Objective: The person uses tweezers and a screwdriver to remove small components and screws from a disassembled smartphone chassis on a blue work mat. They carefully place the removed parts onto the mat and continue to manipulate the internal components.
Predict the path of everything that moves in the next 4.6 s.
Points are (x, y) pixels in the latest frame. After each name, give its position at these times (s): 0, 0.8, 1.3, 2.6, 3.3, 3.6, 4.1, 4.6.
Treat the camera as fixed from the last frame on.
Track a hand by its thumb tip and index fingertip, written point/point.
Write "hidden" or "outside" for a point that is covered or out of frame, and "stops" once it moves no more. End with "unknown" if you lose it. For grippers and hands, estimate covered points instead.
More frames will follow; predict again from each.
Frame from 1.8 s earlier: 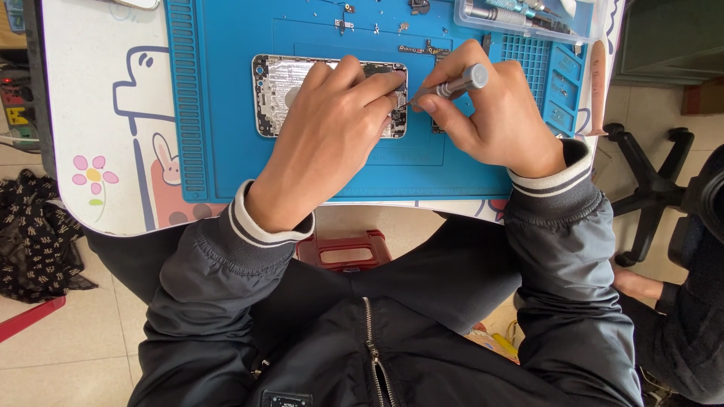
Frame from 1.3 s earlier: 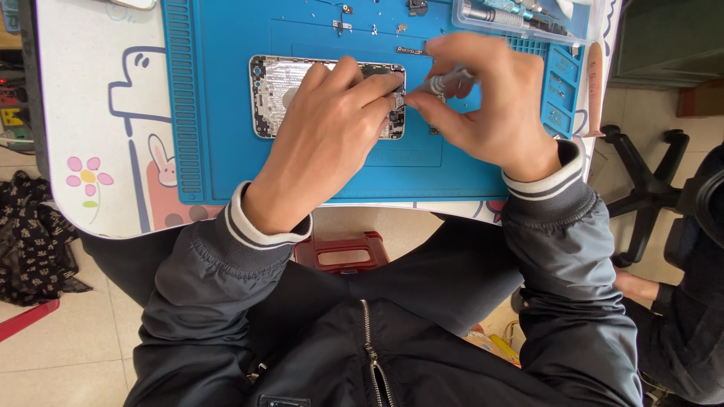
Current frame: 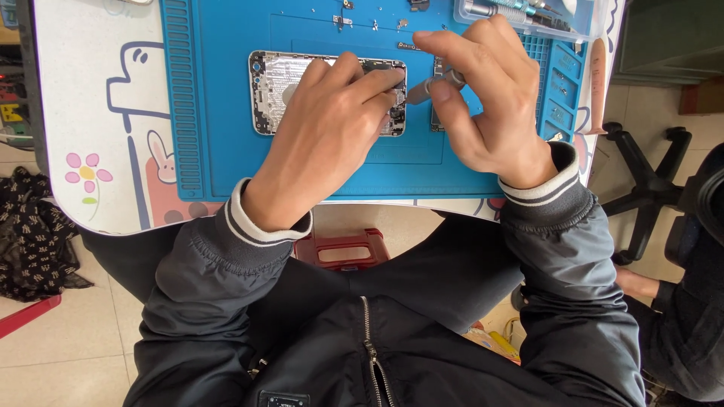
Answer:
gray precision screwdriver: (433, 87) (433, 90) (430, 91) (543, 34) outside (625, 12) outside outside
left hand: (382, 100)/(383, 102) (381, 98)/(383, 100) (381, 99)/(383, 99) (390, 106)/(396, 106) (411, 66)/(402, 67) (406, 55)/(392, 58) (401, 68)/(387, 59) (397, 48)/(370, 72)
right hand: (437, 80)/(423, 42) (437, 83)/(419, 52) (435, 72)/(419, 51) (609, 8)/outside outside outside outside outside

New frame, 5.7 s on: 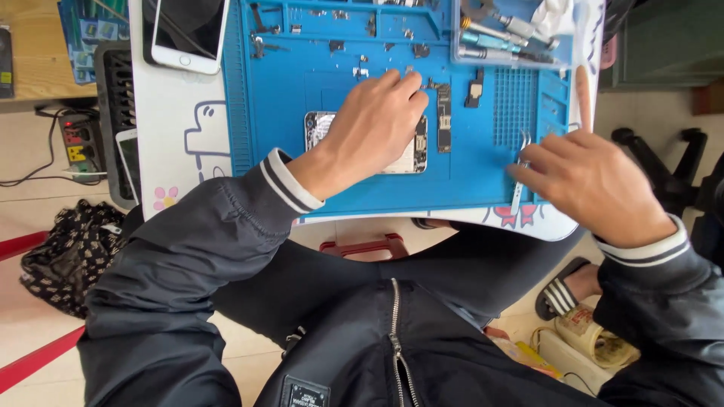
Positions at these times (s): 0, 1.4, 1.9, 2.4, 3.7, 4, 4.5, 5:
curved metal tweezers: (519, 181) (552, 154) (538, 143) (538, 144) (538, 143) (538, 142) (525, 142) (473, 125)
right hand: (545, 166)/(515, 166) (520, 145)/(523, 143) (508, 135)/(503, 137) (505, 136)/(500, 138) (506, 133)/(502, 134) (507, 132)/(504, 132) (489, 131)/(487, 134) (447, 125)/(446, 122)

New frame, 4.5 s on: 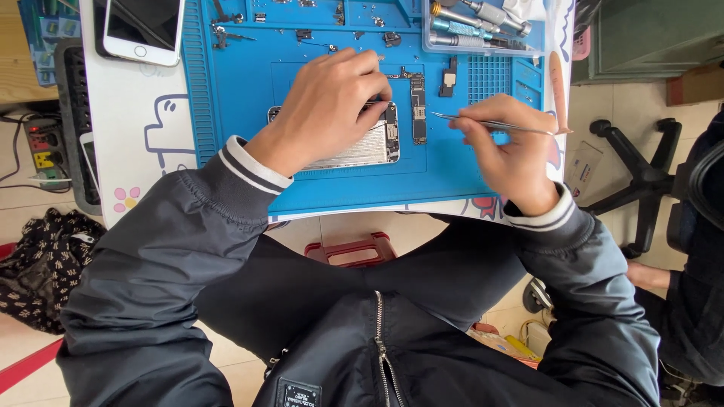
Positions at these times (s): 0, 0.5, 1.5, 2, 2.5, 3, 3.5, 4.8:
curved metal tweezers: (500, 124) (448, 107) (443, 110) (446, 107) (444, 108) (442, 107) (531, 102) (506, 101)
right hand: (463, 114)/(461, 117) (421, 110)/(420, 107) (416, 113)/(418, 111) (419, 108)/(420, 106) (416, 111)/(417, 107) (415, 110)/(417, 107) (508, 77)/(506, 80) (509, 0)/outside

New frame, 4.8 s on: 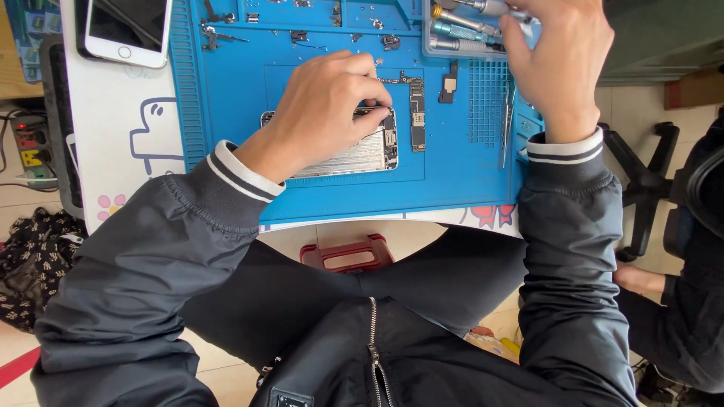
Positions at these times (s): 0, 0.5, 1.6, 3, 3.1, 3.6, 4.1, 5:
gray precision screwdriver: (497, 8) (526, 15) (435, 93) (414, 93) (413, 93) (412, 99) stops
right hand: (512, 8)/(512, 7) (525, 17)/(530, 5) (412, 105)/(407, 103) (427, 83)/(410, 58) (426, 78)/(412, 56) (424, 87)/(414, 66) (426, 88)/(417, 63) (425, 87)/(416, 73)

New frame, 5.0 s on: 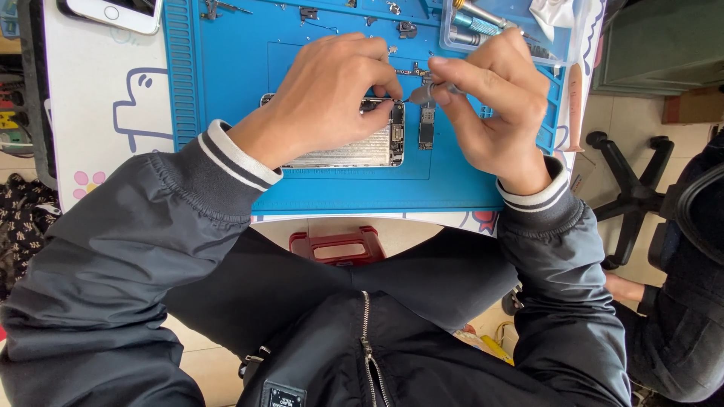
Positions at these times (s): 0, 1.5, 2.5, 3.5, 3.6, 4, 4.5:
gray precision screwdriver: (430, 92) (500, 51) (531, 25) (568, 23) stops
curved metal tweezers: (521, 143) (521, 143) (521, 143) (525, 124) (527, 126) (537, 153) (551, 194)
right hand: (445, 78)/(438, 62) (524, 36)/(526, 27) (537, 19)/(553, 39) (534, 124)/(529, 140) (539, 125)/(534, 140) (545, 138)/(543, 151) (537, 191)/(533, 179)

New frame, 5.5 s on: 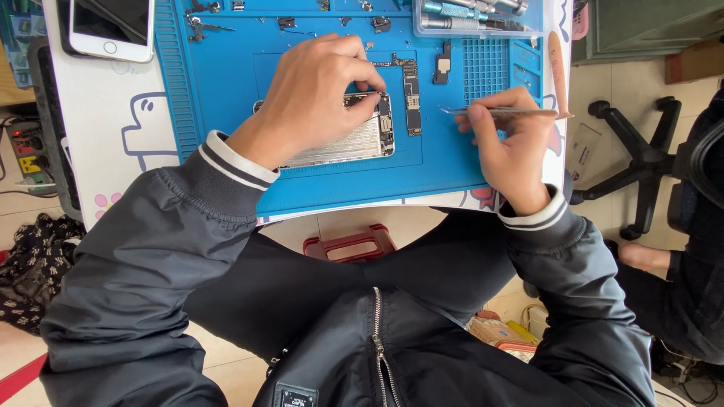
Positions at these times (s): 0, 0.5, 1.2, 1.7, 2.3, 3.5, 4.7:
curved metal tweezers: (508, 112) (505, 112) (484, 74) (474, 52) (464, 57) (485, 47) (463, 86)
left hand: (382, 93)/(382, 89) (379, 91)/(382, 89) (384, 92)/(382, 87) (396, 69)/(387, 70) (400, 81)/(393, 72) (405, 73)/(394, 71) (401, 75)/(392, 70)
right hand: (476, 104)/(475, 111) (468, 102)/(467, 107) (452, 67)/(453, 74) (439, 59)/(432, 79) (434, 66)/(429, 80) (454, 54)/(447, 64) (424, 87)/(431, 88)

